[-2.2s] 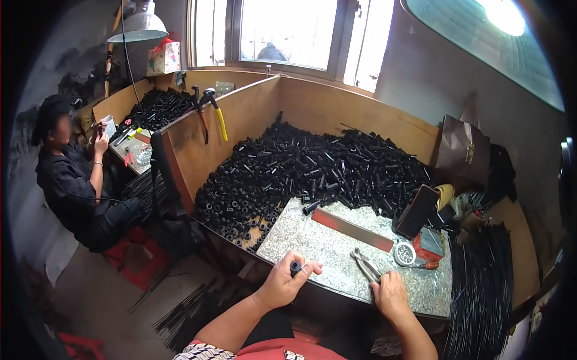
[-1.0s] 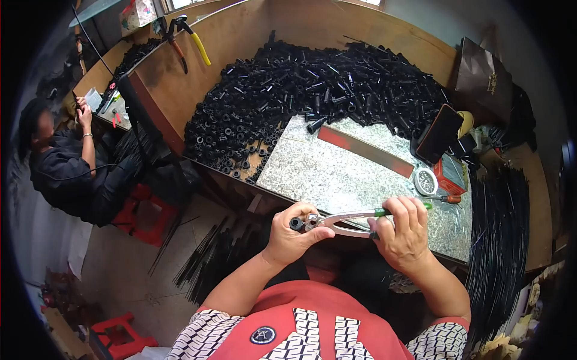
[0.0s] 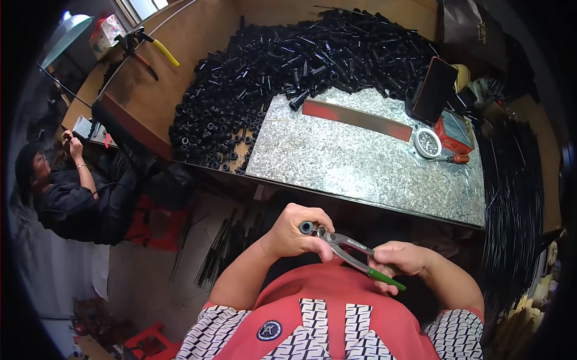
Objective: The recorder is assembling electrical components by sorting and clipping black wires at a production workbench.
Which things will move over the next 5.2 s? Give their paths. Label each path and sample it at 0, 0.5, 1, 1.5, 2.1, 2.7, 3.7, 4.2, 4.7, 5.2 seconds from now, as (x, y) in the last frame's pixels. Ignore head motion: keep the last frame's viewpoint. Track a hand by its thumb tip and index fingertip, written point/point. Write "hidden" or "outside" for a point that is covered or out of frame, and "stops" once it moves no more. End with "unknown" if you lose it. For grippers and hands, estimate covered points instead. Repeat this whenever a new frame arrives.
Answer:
green-handled pincers: (357, 255) (357, 228) (355, 238) (348, 239) (461, 144) (410, 131) (357, 213) (344, 233) (367, 215) (349, 210)
black tubular plastic assembly: (307, 228) (310, 220) (311, 221) (301, 221) (296, 218) (280, 225) (313, 222) (313, 224) (312, 225) (304, 225)
left hand: (329, 262)/(331, 228) (337, 253)/(337, 205) (333, 256)/(337, 206) (317, 252)/(328, 204) (323, 242)/(318, 194) (310, 250)/(300, 193) (349, 247)/(323, 188) (350, 240)/(325, 188) (349, 255)/(322, 190) (343, 248)/(317, 191)
right hand: (375, 264)/(371, 275) (375, 241)/(382, 210) (368, 255)/(361, 236) (355, 257)/(357, 241) (446, 155)/(445, 156) (431, 143)/(431, 143) (330, 223)/(331, 214) (325, 236)/(328, 216) (323, 233)/(325, 216) (317, 236)/(325, 215)

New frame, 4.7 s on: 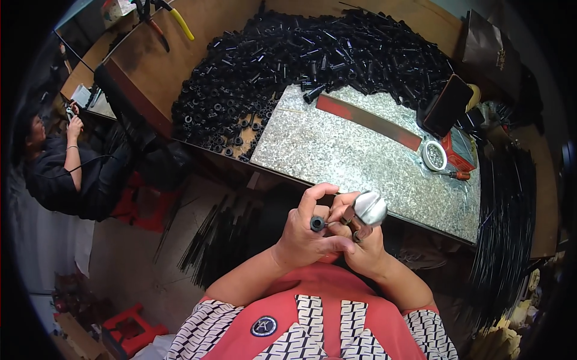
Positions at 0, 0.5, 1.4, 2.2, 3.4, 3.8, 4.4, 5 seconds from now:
green-handled pincers: (365, 218) (348, 211) (340, 225) (345, 228) (364, 186) (389, 182) stops
black tubular plastic assembly: (317, 223) (309, 223) (286, 213) (292, 213) (120, 201) hidden hidden hidden
left hand: (353, 258)/(332, 188) (345, 250)/(326, 188) (332, 242)/(309, 178) (334, 242)/(314, 182) (92, 215)/(101, 146) (62, 175)/(88, 128) (244, 187)/(235, 175) (280, 212)/(272, 190)
right hand: (328, 233)/(332, 215) (321, 235)/(332, 214) (365, 235)/(357, 205) (376, 238)/(363, 205) (378, 213)/(386, 178) (444, 196)/(454, 192) (516, 225)/(524, 219) (521, 223)/(526, 223)

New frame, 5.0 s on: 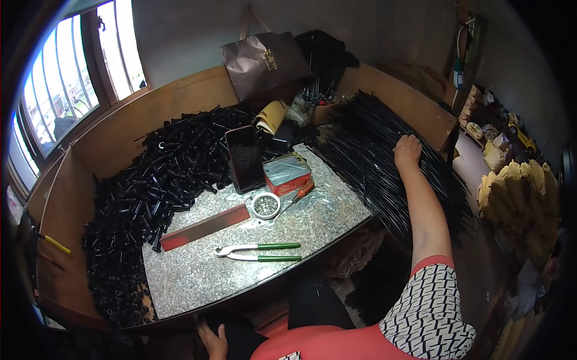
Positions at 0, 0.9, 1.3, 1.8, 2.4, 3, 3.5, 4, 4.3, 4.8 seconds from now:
bundle of thin black ribs: hidden (404, 136) (409, 140) (412, 147) (411, 145) (412, 144) (409, 146) (410, 95) (382, 83) (253, 128)
right hand: (403, 145)/(407, 139) (408, 137)/(411, 136) (420, 141)/(420, 139) (421, 148)/(421, 148) (419, 146)/(420, 145) (420, 143)/(420, 142) (418, 144)/(417, 145) (424, 98)/(424, 97) (400, 100)/(402, 104) (297, 131)/(303, 120)

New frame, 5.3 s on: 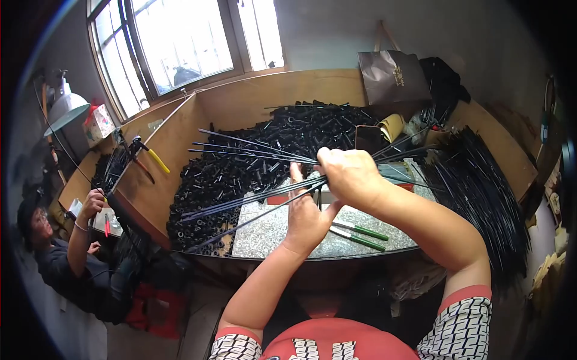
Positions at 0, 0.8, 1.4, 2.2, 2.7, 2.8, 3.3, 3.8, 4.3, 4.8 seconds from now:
green-handled pincers: (352, 233) (352, 233) (352, 233) (352, 233) (352, 233) (352, 233) (354, 228) (374, 223) (379, 215) (379, 215)
bundle of thin black ribs: (308, 173) (264, 183) (297, 179) (295, 231) (298, 235) (305, 234) (308, 230) (318, 230) stops
left hand: (345, 202)/(292, 163) (277, 182)/(273, 173) (312, 178)/(308, 168) (296, 257)/(308, 243) (314, 272)/(318, 237) (319, 269)/(322, 237) (317, 271)/(317, 238) (325, 272)/(327, 236) (323, 271)/(325, 234) (325, 269)/(325, 231)
right hand: (319, 168)/(330, 165) (334, 235)/(342, 225) (366, 263)/(361, 259) (317, 290)/(323, 291) (314, 285)/(318, 284) (317, 285)/(322, 284) (353, 248)/(355, 235) (384, 237)/(383, 225) (398, 193)/(400, 185) (404, 178)/(404, 176)

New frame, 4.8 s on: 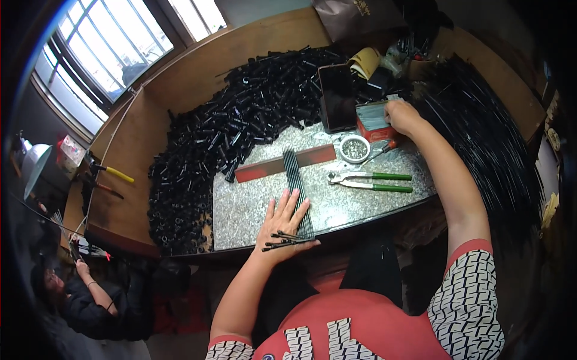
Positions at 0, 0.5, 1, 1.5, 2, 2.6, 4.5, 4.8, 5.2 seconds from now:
right hand: (391, 118)/(390, 117) (388, 111)/(391, 109) (336, 133)/(325, 129) (315, 148)/(311, 146) unknown

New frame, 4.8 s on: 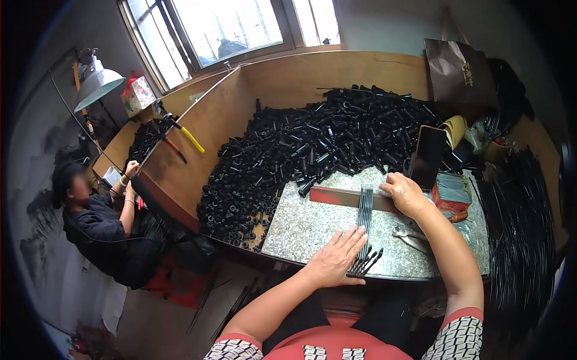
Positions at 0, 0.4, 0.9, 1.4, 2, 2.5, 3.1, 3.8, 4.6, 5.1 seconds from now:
right hand: (389, 193)/(387, 192) (387, 192)/(381, 187) (447, 176)/(444, 171) (468, 184)/(468, 186) (468, 184)/(467, 180) (398, 192)/(395, 186) (393, 193)/(392, 191) (388, 193)/(386, 189) (382, 191)/(380, 189) (404, 185)/(399, 180)

